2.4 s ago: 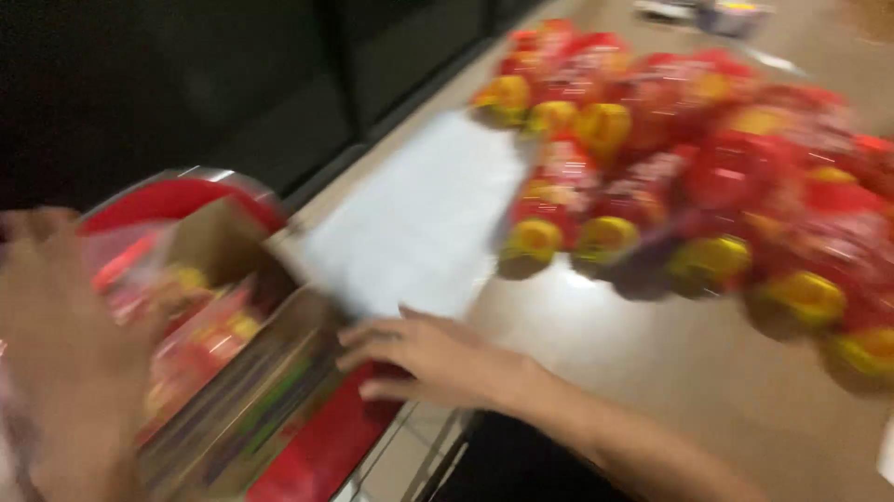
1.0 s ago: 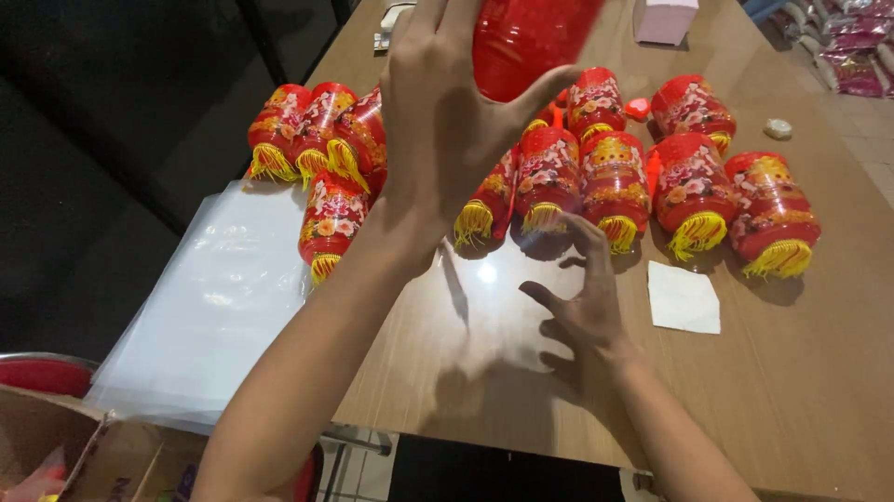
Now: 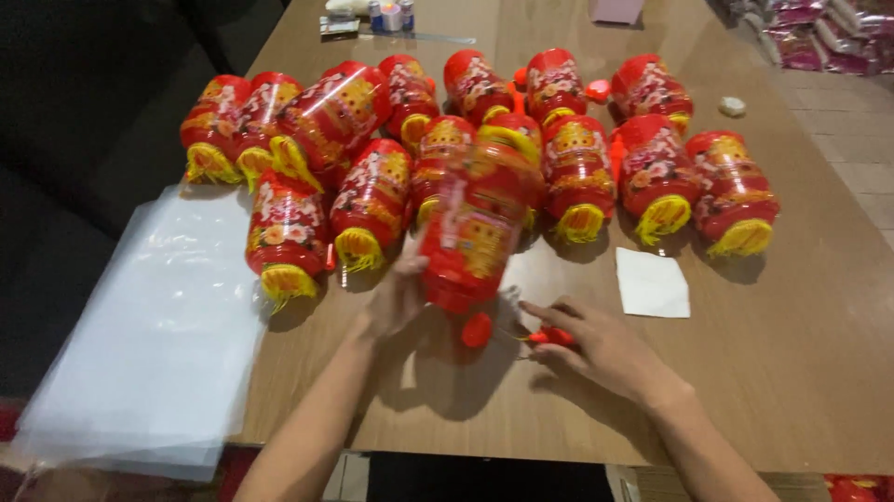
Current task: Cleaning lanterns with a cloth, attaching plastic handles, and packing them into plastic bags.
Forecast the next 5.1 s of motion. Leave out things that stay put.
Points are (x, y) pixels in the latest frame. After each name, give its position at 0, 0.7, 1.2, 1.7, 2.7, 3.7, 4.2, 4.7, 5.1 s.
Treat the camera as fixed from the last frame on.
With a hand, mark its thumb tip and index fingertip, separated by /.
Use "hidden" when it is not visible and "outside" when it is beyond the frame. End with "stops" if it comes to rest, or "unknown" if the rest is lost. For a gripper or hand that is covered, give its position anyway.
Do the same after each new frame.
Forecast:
red floral lantern with yellow tassel: (482, 216) (501, 253) (505, 254) (518, 245) (485, 236) (473, 253) (487, 275) (460, 239) (483, 270)
white tissue cloth: (652, 283) (648, 285) (623, 222) (516, 246) (497, 258) (527, 250) (551, 190) (496, 248) (542, 231)
left hand: (426, 255)/(440, 215) (447, 287)/(472, 226) (451, 282)/(477, 231) (456, 295)/(479, 223) (433, 266)/(479, 253) (432, 262)/(467, 252) (448, 272)/(483, 262) (432, 241)/(455, 253) (454, 281)/(477, 251)
right hand: (538, 347)/(525, 313) (622, 267)/(635, 264) (625, 239)/(629, 230) (471, 402)/(458, 281) (456, 403)/(472, 277) (472, 355)/(509, 251) (527, 291)/(547, 196) (453, 333)/(479, 254) (496, 284)/(534, 212)

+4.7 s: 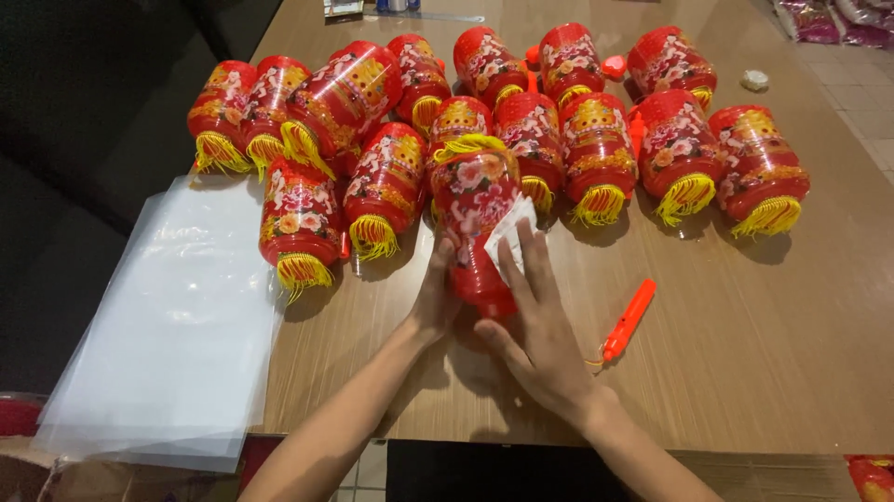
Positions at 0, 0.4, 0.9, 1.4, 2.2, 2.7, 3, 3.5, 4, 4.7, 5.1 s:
red floral lantern with yellow tassel: (479, 223) (502, 256) (504, 251) (512, 274) (526, 270) (531, 280) (547, 263) (522, 286) (528, 271) (439, 226) (453, 216)
white tissue cloth: (511, 233) (560, 214) (551, 218) (540, 222) (630, 216) (557, 204) (606, 219) (554, 199) (579, 209) (521, 274) (473, 263)
left hand: (451, 226)/(474, 238) (472, 267)/(492, 236) (472, 303)/(481, 218) (506, 320)/(489, 216) (510, 331)/(504, 219) (504, 337)/(510, 230) (507, 300)/(499, 217) (503, 331)/(505, 229) (506, 314)/(504, 231) (403, 260)/(429, 220) (422, 244)/(373, 205)
right hand: (474, 321)/(500, 239) (518, 269)/(556, 194) (524, 294)/(532, 233) (527, 319)/(533, 234) (663, 233)/(678, 192) (607, 288)/(557, 231) (553, 285)/(616, 202) (539, 304)/(546, 202) (525, 297)/(565, 201) (489, 313)/(494, 254) (445, 337)/(475, 268)

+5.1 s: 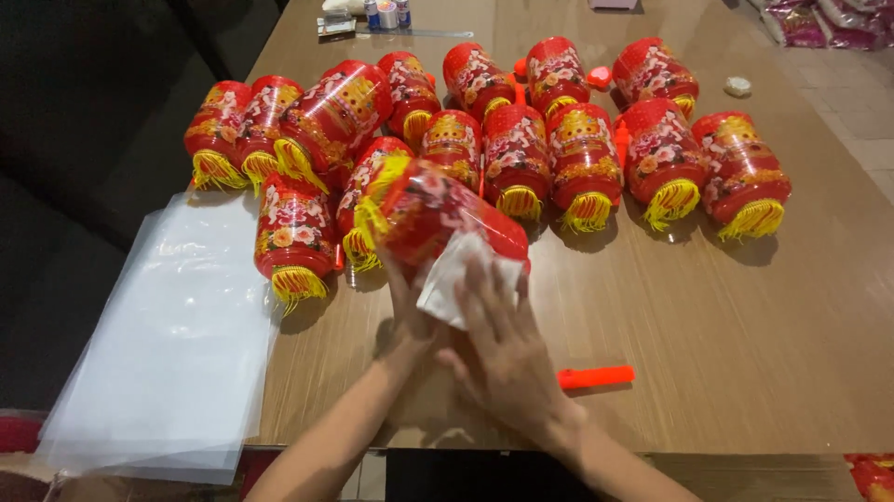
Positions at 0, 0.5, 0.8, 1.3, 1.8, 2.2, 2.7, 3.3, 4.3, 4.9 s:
red floral lantern with yellow tassel: (444, 230) (473, 236) (478, 240) (475, 246) (489, 243) (495, 249) (491, 248) (488, 251) (477, 220) (501, 242)
white tissue cloth: (461, 276) (536, 238) (572, 213) (554, 264) (580, 224) (581, 230) (595, 221) (621, 236) (549, 254) (575, 239)
orange plastic lantern handle: (594, 378) (594, 376) (594, 375) (595, 373) (619, 402) (618, 394) (612, 377) (609, 384) hidden hidden
left hand: (413, 258)/(367, 221) (423, 275)/(452, 227) (426, 265)/(450, 229) (400, 246)/(454, 231) (444, 250)/(453, 220) (419, 249)/(458, 235) (408, 246)/(452, 237) (403, 247)/(441, 237) (397, 234)/(443, 216) (474, 281)/(477, 247)
right hand: (436, 348)/(462, 281) (499, 300)/(540, 240) (535, 279)/(585, 200) (522, 302)/(536, 259) (542, 299)/(570, 220) (583, 295)/(573, 206) (635, 251)/(602, 256) (654, 230)/(640, 211) (521, 303)/(544, 248) (526, 288)/(542, 249)

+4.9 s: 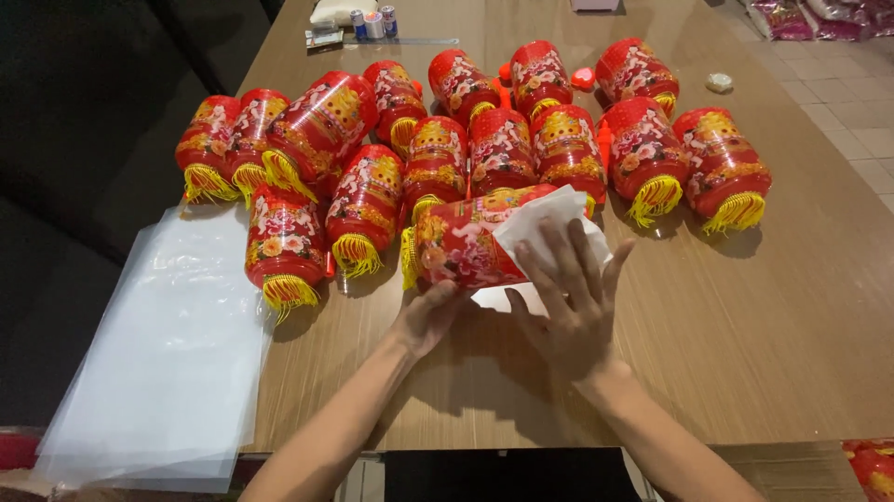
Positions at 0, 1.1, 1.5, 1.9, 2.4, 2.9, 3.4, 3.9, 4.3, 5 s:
red floral lantern with yellow tassel: (482, 240) (449, 223) (450, 218) (457, 231) (466, 224) (457, 218) (451, 239) (449, 294) (449, 310) (416, 298)
white tissue cloth: (548, 233) (551, 268) (540, 286) (559, 268) (529, 275) (557, 255) (559, 283) (556, 290) (570, 291) (575, 269)
orange plastic lantern handle: hidden (566, 295) (619, 289) (605, 280) (588, 269) (573, 259) (558, 261) (543, 262) (548, 274) (567, 291)
left hand: (456, 279)/(459, 245) (374, 243)/(415, 222) (367, 242)/(410, 221) (367, 244)/(418, 215) (376, 244)/(422, 218) (368, 247)/(411, 223) (361, 242)/(408, 239) (421, 259)/(393, 277) (397, 296)/(346, 336) (547, 283)/(552, 269)
right hand: (503, 283)/(516, 244) (565, 263)/(543, 226) (517, 272)/(520, 250) (540, 263)/(547, 245) (520, 265)/(522, 228) (550, 248)/(558, 233) (553, 269)/(536, 253) (556, 273)/(546, 257) (566, 278)/(558, 263) (579, 270)/(574, 249)

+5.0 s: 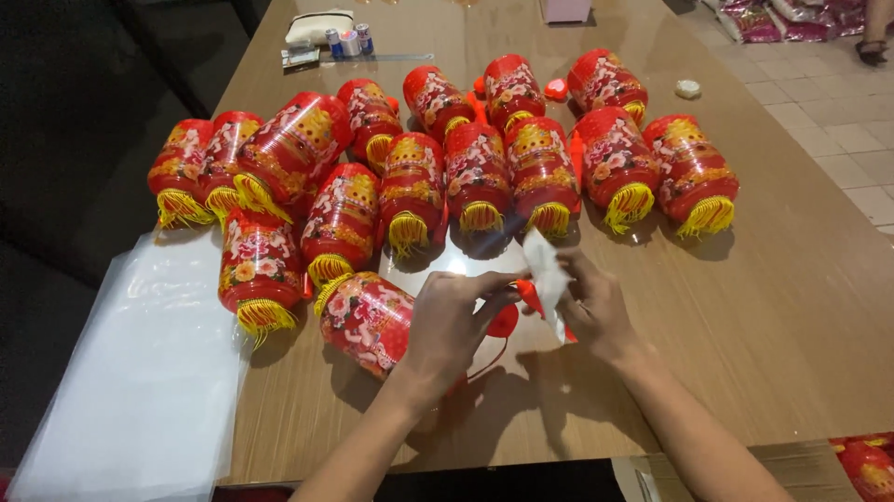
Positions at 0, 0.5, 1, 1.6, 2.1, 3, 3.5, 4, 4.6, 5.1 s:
white tissue cloth: (546, 279) (514, 307) (529, 303) (528, 305) (569, 284) (592, 284) (564, 324) (609, 346) (589, 314) (589, 314)
orange plastic lantern handle: (538, 303) (523, 296) (508, 290) (511, 294) (525, 280) (523, 267) (529, 299) (544, 316) (524, 270) (519, 315)
left hand: (516, 296)/(520, 281) (494, 299)/(505, 284) (493, 287)/(500, 279) (506, 295)/(503, 285) (492, 286)/(497, 270) (467, 273)/(470, 259) (493, 293)/(508, 292) (493, 310)/(510, 314) (469, 279)/(477, 270) (477, 330)/(475, 310)
right hand: (550, 280)/(545, 259) (510, 305)/(504, 272) (527, 296)/(515, 297) (525, 306)/(520, 288) (547, 295)/(543, 262) (574, 274)/(570, 267) (546, 292)/(514, 262) (552, 297)/(538, 332) (596, 246)/(580, 216) (532, 318)/(515, 313)

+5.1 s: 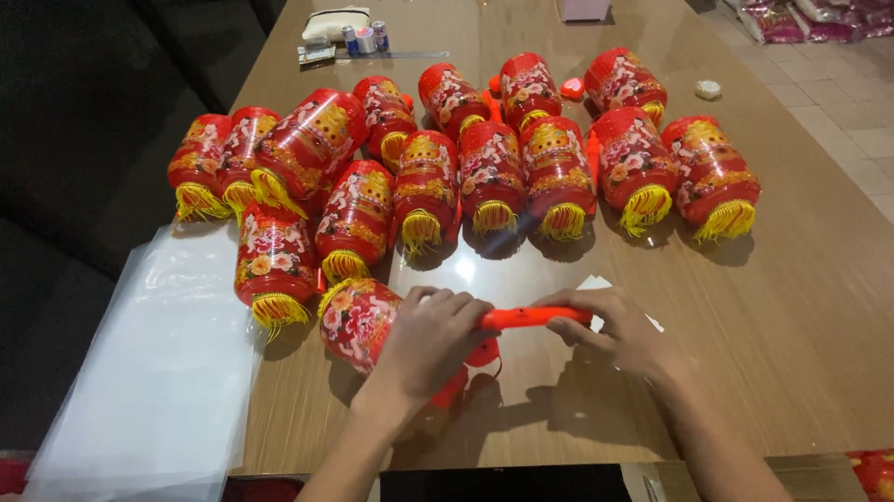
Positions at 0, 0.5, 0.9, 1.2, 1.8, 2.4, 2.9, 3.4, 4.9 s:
red floral lantern with yellow tassel: (369, 330) (368, 361) (365, 369) (352, 378) (324, 391) (356, 377) (329, 361) (362, 341) (362, 341)
orange plastic lantern handle: (534, 317) (541, 383) (539, 396) (521, 407) (509, 415) (542, 369) (534, 368) (537, 376) (541, 377)
left hand: (491, 330)/(488, 310) (484, 394)/(480, 373) (479, 396)/(476, 389) (459, 417)/(464, 395) (436, 419)/(448, 402) (524, 396)/(505, 350) (500, 364)/(490, 326) (510, 382)/(506, 362) (511, 382)/(506, 365)
right hand: (547, 320)/(529, 315) (556, 381)/(534, 374) (554, 395)/(535, 391) (533, 405)/(514, 403) (523, 416)/(506, 407) (565, 374)/(553, 358) (562, 374)/(549, 362) (565, 373)/(552, 377) (562, 378)/(552, 377)

